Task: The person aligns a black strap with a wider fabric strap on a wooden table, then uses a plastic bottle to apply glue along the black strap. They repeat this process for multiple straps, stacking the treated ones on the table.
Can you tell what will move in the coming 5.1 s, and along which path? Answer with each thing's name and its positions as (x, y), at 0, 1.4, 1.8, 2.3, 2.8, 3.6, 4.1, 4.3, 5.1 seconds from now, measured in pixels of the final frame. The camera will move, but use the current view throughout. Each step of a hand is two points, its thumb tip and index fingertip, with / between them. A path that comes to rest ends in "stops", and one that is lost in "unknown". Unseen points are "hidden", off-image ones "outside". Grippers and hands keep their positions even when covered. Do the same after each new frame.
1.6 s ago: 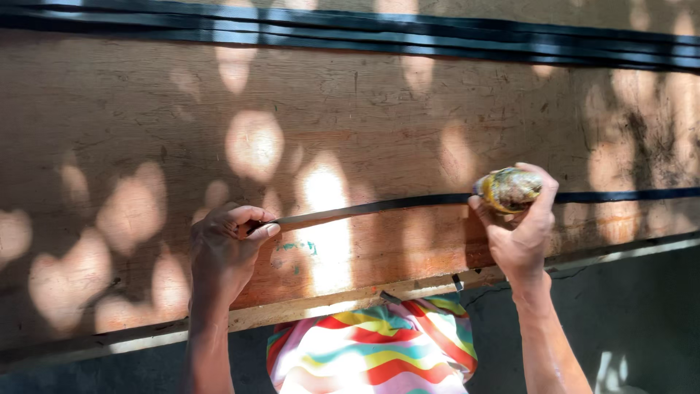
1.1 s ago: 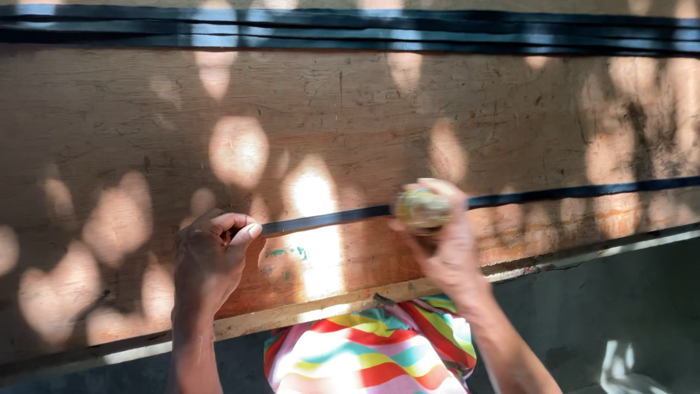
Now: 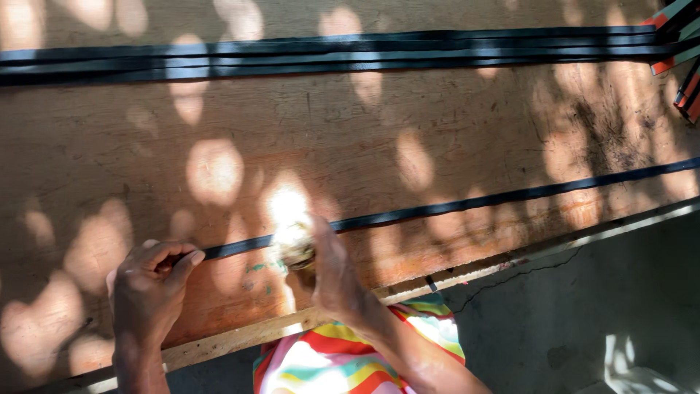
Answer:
plastic bottle with yellow label: (295, 245) (355, 231) (542, 210) (481, 201) (502, 208) (608, 210) (382, 225) (419, 215) (544, 222)
narrow black strap: (454, 206) (440, 214) (422, 221) (373, 220) (381, 222) (396, 222) (342, 221) (361, 218) (383, 226)
left hand: (199, 255)/(192, 250) (290, 238)/(284, 231) (282, 234)/(278, 224) (205, 257)/(186, 234) (309, 237)/(301, 227) (301, 235)/(298, 230) (282, 231)/(277, 221) (293, 230)/(284, 219) (277, 232)/(273, 219)
right hand: (289, 261)/(298, 215) (342, 247)/(363, 203) (504, 216)/(550, 192) (446, 204)/(493, 181) (465, 218)/(506, 183) (570, 204)/(623, 195) (354, 239)/(387, 201) (401, 235)/(429, 195) (507, 222)/(551, 200)

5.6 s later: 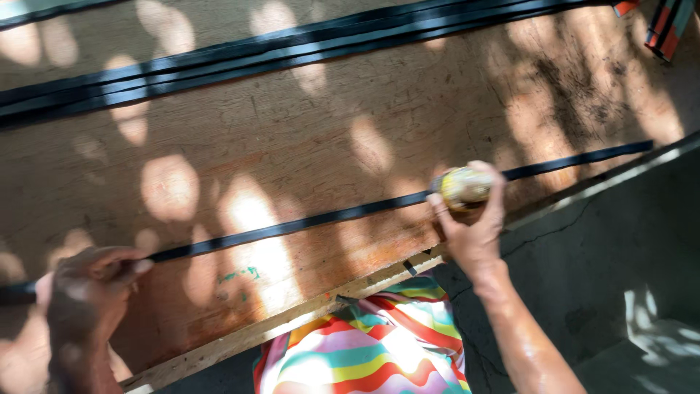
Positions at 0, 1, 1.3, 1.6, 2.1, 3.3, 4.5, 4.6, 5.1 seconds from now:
plastic bottle with yellow label: (462, 188) (515, 191) (342, 224) (433, 200) (381, 210) (525, 200) (458, 216) (505, 198) (479, 177)
narrow black strap: (317, 221) (290, 230) (262, 232) (278, 229) (274, 232) (303, 229) (294, 233) (292, 228) (286, 229)
left hand: (159, 253)/(152, 245) (236, 247)/(221, 241) (235, 243)/(223, 233) (263, 232)/(260, 227) (257, 236)/(254, 231) (297, 232)/(291, 223) (275, 242)/(265, 232) stops
right hand: (430, 201)/(472, 167) (476, 192)/(521, 169) (331, 234)/(348, 196) (407, 213)/(440, 175) (360, 222)/(390, 184) (482, 200)/(533, 173) (437, 217)/(476, 185) (459, 208)/(502, 181) (439, 192)/(479, 157)

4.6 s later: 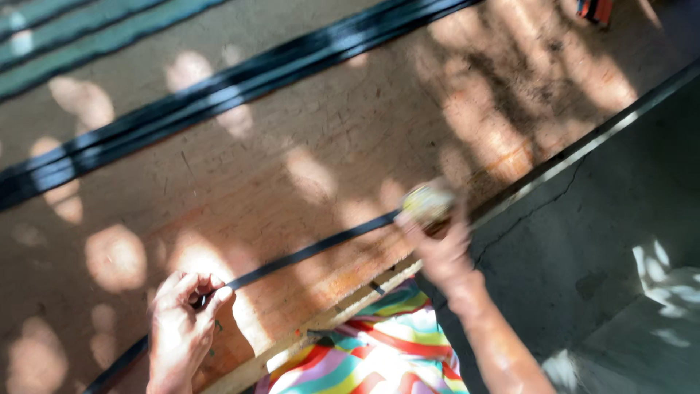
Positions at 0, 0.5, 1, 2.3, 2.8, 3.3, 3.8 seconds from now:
plastic bottle with yellow label: (428, 206) (388, 194) (423, 196) (407, 161) stops
narrow black strap: (257, 275) (247, 279) (240, 280) (227, 232) (209, 118) (223, 110) (220, 110)
green and black strap with orange tip: (109, 48) (109, 48) (109, 48) (109, 48) (109, 48) (109, 48) outside
left hand: (227, 298)/(217, 291) (226, 297)/(217, 291) (230, 291)/(218, 285) (163, 242)/(152, 229) (118, 159)/(106, 141) (119, 145)/(108, 122) (104, 114)/(89, 85)
right hand: (400, 222)/(434, 186) (369, 214)/(398, 171) (399, 208)/(424, 170) (582, 121)/(556, 102) (539, 13)/(533, 8) (546, 10)/outside outside

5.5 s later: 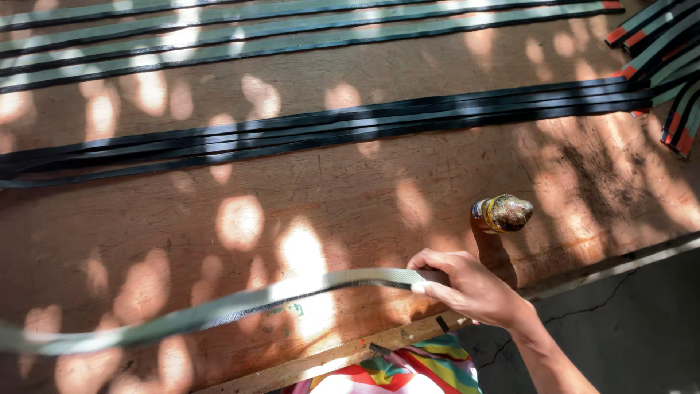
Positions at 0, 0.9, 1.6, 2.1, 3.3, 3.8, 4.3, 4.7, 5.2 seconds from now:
plastic bottle with yellow label: (502, 213) (458, 186) (437, 180) stops
green and black strap with orange tip: (224, 310) (254, 264) (271, 262) (274, 262) stops
left hand: (57, 258)/(39, 241) (435, 246)/(429, 231) (416, 261)/(426, 241) (418, 263)/(428, 242) (423, 255)/(428, 241) (412, 265)/(442, 245) (410, 268)/(443, 252) stops
right hand: (415, 289)/(413, 279) (433, 199)/(466, 163) (452, 259)/(453, 237) (451, 256)/(447, 238) (455, 234)/(452, 229) (449, 240)/(447, 233) (451, 246)/(448, 238) stops

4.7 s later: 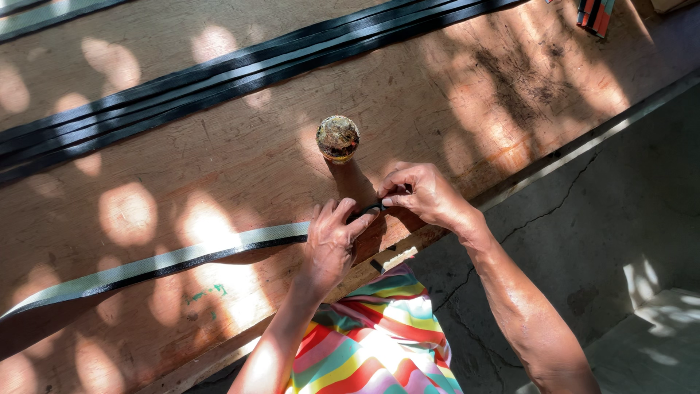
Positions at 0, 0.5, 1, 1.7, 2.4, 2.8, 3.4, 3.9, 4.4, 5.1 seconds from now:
left hand: (346, 234)/(375, 211) (346, 236)/(374, 210) (350, 238)/(374, 211) (349, 238)/(374, 209) (352, 236)/(373, 208) (351, 236)/(373, 205) (375, 243)/(376, 224) (385, 245)/(381, 235) (423, 305)/(422, 296) (408, 321)/(406, 312)
right hand: (383, 204)/(381, 194) (384, 203)/(382, 195) (388, 204)/(386, 197) (411, 200)/(402, 183) (400, 217)/(386, 202) (400, 225)/(389, 204) (398, 220)/(396, 195) (399, 227)/(395, 202) (388, 208)/(385, 194) (384, 206)/(384, 192)

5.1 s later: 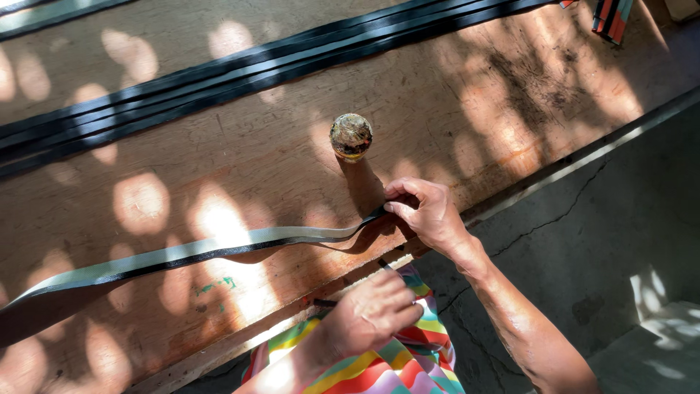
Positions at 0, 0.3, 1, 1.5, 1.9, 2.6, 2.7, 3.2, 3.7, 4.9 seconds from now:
green and black strap with orange tip: (197, 252) (193, 252) (192, 252) (191, 258) (194, 250) (189, 252) (188, 252) (189, 250) (183, 255) (166, 266)
left hand: (408, 322)/(406, 313) (377, 246)/(374, 221) (350, 237)/(369, 215) (347, 236)/(362, 216) (377, 287)/(394, 262) (322, 239)/(345, 228) (324, 238)/(345, 228) (322, 249)/(343, 226) (310, 258)/(326, 235) (286, 266)/(301, 241)
right hand: (387, 204)/(388, 190) (385, 207)/(385, 192) (384, 207)/(384, 195) (392, 223)/(376, 206) (396, 233)/(377, 211) (399, 234)/(374, 213) (398, 232)/(373, 213) (377, 248)/(354, 223) (375, 248)/(359, 235) (338, 261)/(333, 246)

